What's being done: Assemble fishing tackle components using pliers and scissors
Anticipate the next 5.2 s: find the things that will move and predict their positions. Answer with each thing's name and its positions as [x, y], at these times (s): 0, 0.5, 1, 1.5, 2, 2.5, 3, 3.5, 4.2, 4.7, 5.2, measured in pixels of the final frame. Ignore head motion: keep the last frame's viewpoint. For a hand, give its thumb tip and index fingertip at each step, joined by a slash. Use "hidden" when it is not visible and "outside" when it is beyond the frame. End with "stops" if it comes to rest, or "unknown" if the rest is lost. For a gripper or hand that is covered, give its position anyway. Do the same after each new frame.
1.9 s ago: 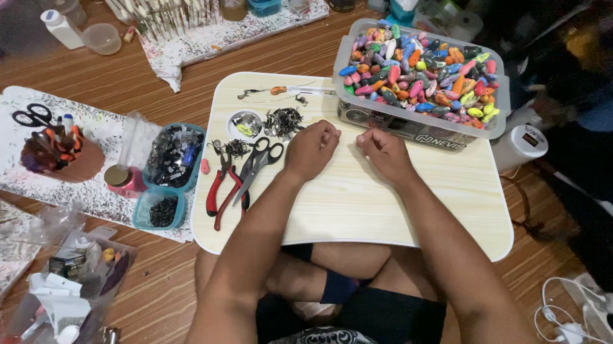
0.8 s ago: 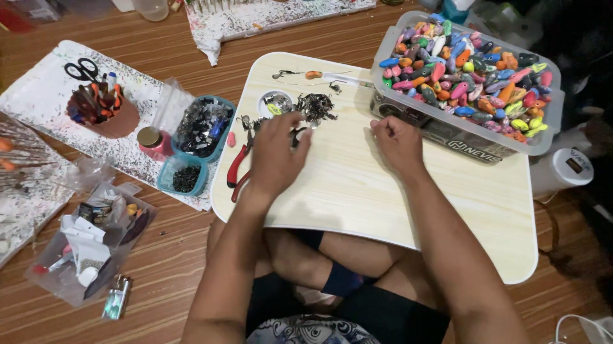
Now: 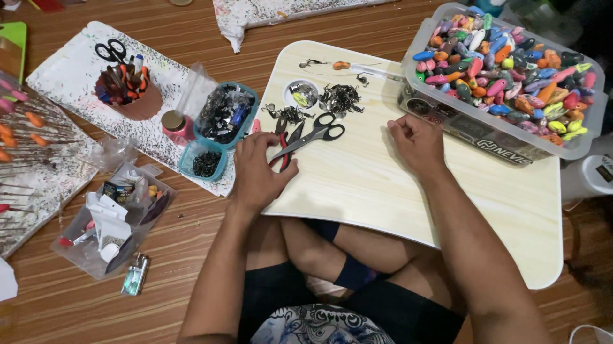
black-handled scissors: [311, 137] [311, 137] [328, 142] [349, 150] [355, 153] [398, 154] [442, 140] stops
short pliers with red and black handles: [281, 141] [278, 146] [282, 147] [277, 148] [288, 156] [336, 159] [365, 77] [324, 52] [317, 62] [331, 75] [338, 77]
red-handled long-nose pliers: [290, 148] [287, 154] [287, 154] [283, 158] [288, 168] [342, 165] [355, 161] [370, 148] [381, 148] stops
left hand: [297, 164]/[278, 142] [289, 166]/[277, 144] [292, 169]/[280, 145] [287, 166]/[273, 145] [292, 180]/[282, 154] [340, 187]/[333, 156] [370, 90]/[365, 74] [302, 61]/[316, 47] [321, 76]/[320, 49] [329, 90]/[329, 70] [332, 93]/[332, 75]
right hand: [391, 127]/[392, 133] [376, 132]/[380, 129] [349, 148]/[348, 139] [374, 144]/[387, 149] [376, 153]/[374, 143] [420, 147]/[419, 142] [369, 160]/[365, 140] [391, 155]/[380, 144] [385, 144]/[384, 138] stops

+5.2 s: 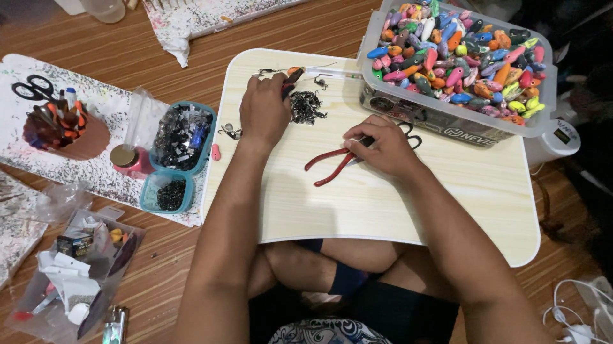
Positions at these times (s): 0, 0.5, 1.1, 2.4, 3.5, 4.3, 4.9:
short pliers with red and black handles: [289, 85] [290, 83] [296, 79] [346, 116] [342, 113] stops
left hand: [287, 99]/[284, 81] [287, 98]/[284, 81] [306, 85]/[303, 63] [359, 127]/[359, 108] [355, 123]/[354, 103] [347, 120]/[349, 100] [349, 120]/[350, 100]
right hand: [347, 148]/[347, 140] [348, 146]/[349, 139] [354, 134]/[354, 125] [356, 127]/[360, 122] [365, 130]/[367, 127] [361, 129]/[367, 129] [360, 132]/[364, 129]

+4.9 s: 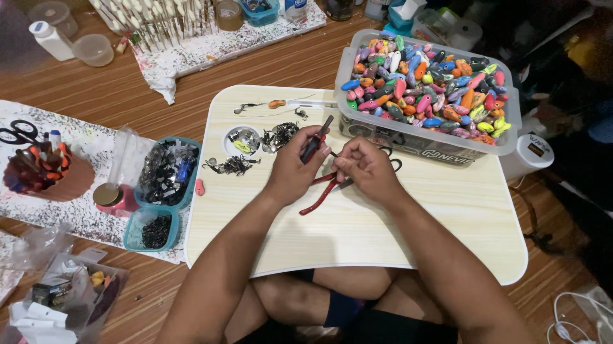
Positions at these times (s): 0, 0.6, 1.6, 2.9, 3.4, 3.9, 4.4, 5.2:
short pliers with red and black handles: [315, 142] [324, 134] [317, 138] [310, 146] [312, 147] [312, 149] [302, 142] [296, 138]
red-handled long-nose pliers: [329, 181] [329, 181] [329, 181] [329, 181] [329, 181] [329, 181] [330, 177] [339, 166]
fishing hook with swivel and spinner: [334, 155] [340, 154] [342, 144] [339, 142] [337, 144] [336, 145] [325, 143] [319, 137]
left hand: [327, 149]/[326, 130] [332, 142]/[334, 124] [326, 145]/[330, 134] [315, 153]/[317, 150] [314, 155]/[315, 152] [315, 157]/[313, 153] [306, 147]/[298, 150] [300, 144]/[296, 147]
right hand: [338, 160]/[342, 156] [342, 157]/[345, 149] [350, 148]/[352, 147] [344, 150]/[348, 148] [342, 151]/[344, 151] [341, 151]/[344, 151] [343, 179]/[337, 163] [364, 159]/[364, 148]

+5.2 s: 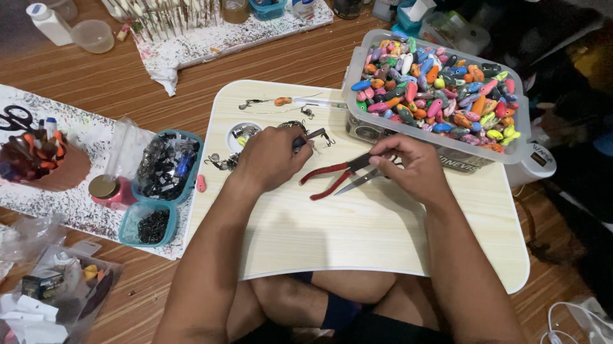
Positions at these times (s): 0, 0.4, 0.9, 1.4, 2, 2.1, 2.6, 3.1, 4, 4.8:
short pliers with red and black handles: [304, 140] [301, 138] [307, 150] [308, 157] [307, 157] [306, 159] [306, 158] [303, 156] [300, 150] [289, 140]
red-handled long-nose pliers: [345, 169] [381, 158] [382, 154] [381, 150] [403, 141] [404, 141] [430, 132] [453, 126] [374, 150] [341, 183]
clear tub of colorful lure bodies: [435, 97] [435, 97] [435, 97] [435, 97] [435, 97] [435, 97] [435, 96] [448, 97] [441, 99] [441, 99]
fishing hook with swivel and spinner: [328, 140] [325, 137] [333, 154] [332, 162] [331, 163] [330, 164] [330, 162] [327, 161] [323, 153] [314, 141]
left hand: [308, 147]/[303, 149] [305, 145]/[300, 146] [312, 158]/[305, 160] [314, 164]/[302, 169] [314, 165]/[301, 172] [311, 164]/[299, 172] [312, 165]/[300, 171] [312, 159]/[295, 171] [306, 157]/[295, 166] [298, 142]/[288, 150]
right hand: [373, 165]/[373, 153] [391, 147]/[391, 132] [397, 143]/[394, 130] [357, 166]/[363, 150] [385, 136]/[395, 122] [387, 137]/[398, 127] [397, 140]/[427, 136] [421, 140]/[447, 136] [374, 159]/[360, 140] [347, 196]/[337, 154]

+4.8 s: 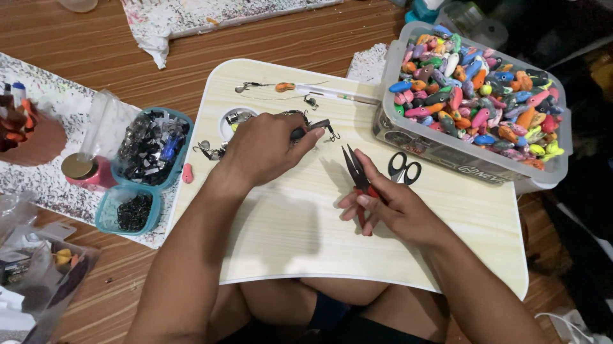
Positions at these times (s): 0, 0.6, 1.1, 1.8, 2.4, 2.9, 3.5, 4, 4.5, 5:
short pliers with red and black handles: [305, 131] [318, 137] [325, 137] [328, 136] [316, 128] [317, 131] [310, 144] [314, 151] [316, 151] [316, 144]
red-handled long-nose pliers: [362, 185] [356, 177] [360, 174] [365, 177] [377, 171] [392, 153] [385, 167] [375, 175] [375, 175] [379, 170]
fishing hook with swivel and spinner: [332, 134] [341, 140] [348, 138] [351, 136] [340, 134] [342, 133] [332, 155] [334, 163] [335, 163] [343, 152]
left hand: [316, 134]/[301, 141] [327, 142]/[310, 146] [337, 139]/[320, 141] [341, 138]/[325, 140] [328, 130]/[309, 131] [326, 134]/[309, 139] [317, 148]/[301, 149] [321, 157]/[304, 157] [326, 155]/[309, 154] [327, 145]/[313, 146]
right hand: [363, 197]/[355, 150] [357, 189]/[355, 141] [363, 179]/[359, 140] [370, 176]/[366, 136] [372, 186]/[359, 166] [361, 160]/[367, 142] [386, 181]/[383, 174] [384, 188]/[378, 174] [379, 187]/[374, 179] [380, 182]/[372, 169]

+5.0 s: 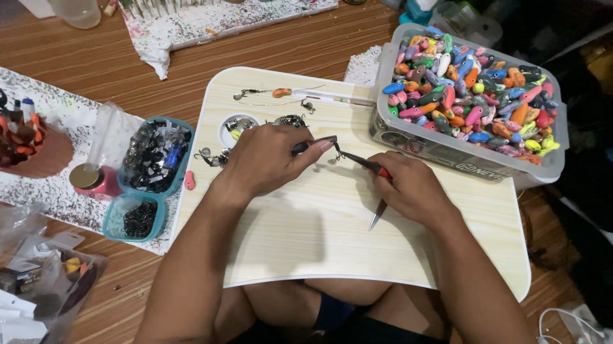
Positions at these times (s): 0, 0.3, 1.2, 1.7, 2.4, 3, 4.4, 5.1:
short pliers with red and black handles: [310, 144] [307, 134] [337, 157] [335, 177] stops
red-handled long-nose pliers: [376, 169] [377, 163] [418, 140] [410, 143] [398, 160] [387, 170] [378, 174] [382, 164]
fishing hook with swivel and spinner: [339, 152] [336, 136] [372, 149] [365, 152] [345, 142] [349, 151] [333, 150] [351, 156]
left hand: [322, 146]/[309, 148] [322, 131]/[309, 139] [337, 168]/[331, 153] [351, 147]/[362, 146] [340, 155]/[350, 137] [346, 164]/[355, 150] [328, 159]/[344, 146] [342, 157]/[349, 150]
right hand: [377, 180]/[369, 168] [374, 173]/[371, 169] [393, 141]/[390, 142] [384, 147]/[379, 148] [392, 171]/[387, 148] [385, 181]/[374, 161] [377, 183]/[370, 164] [357, 166]/[359, 156]

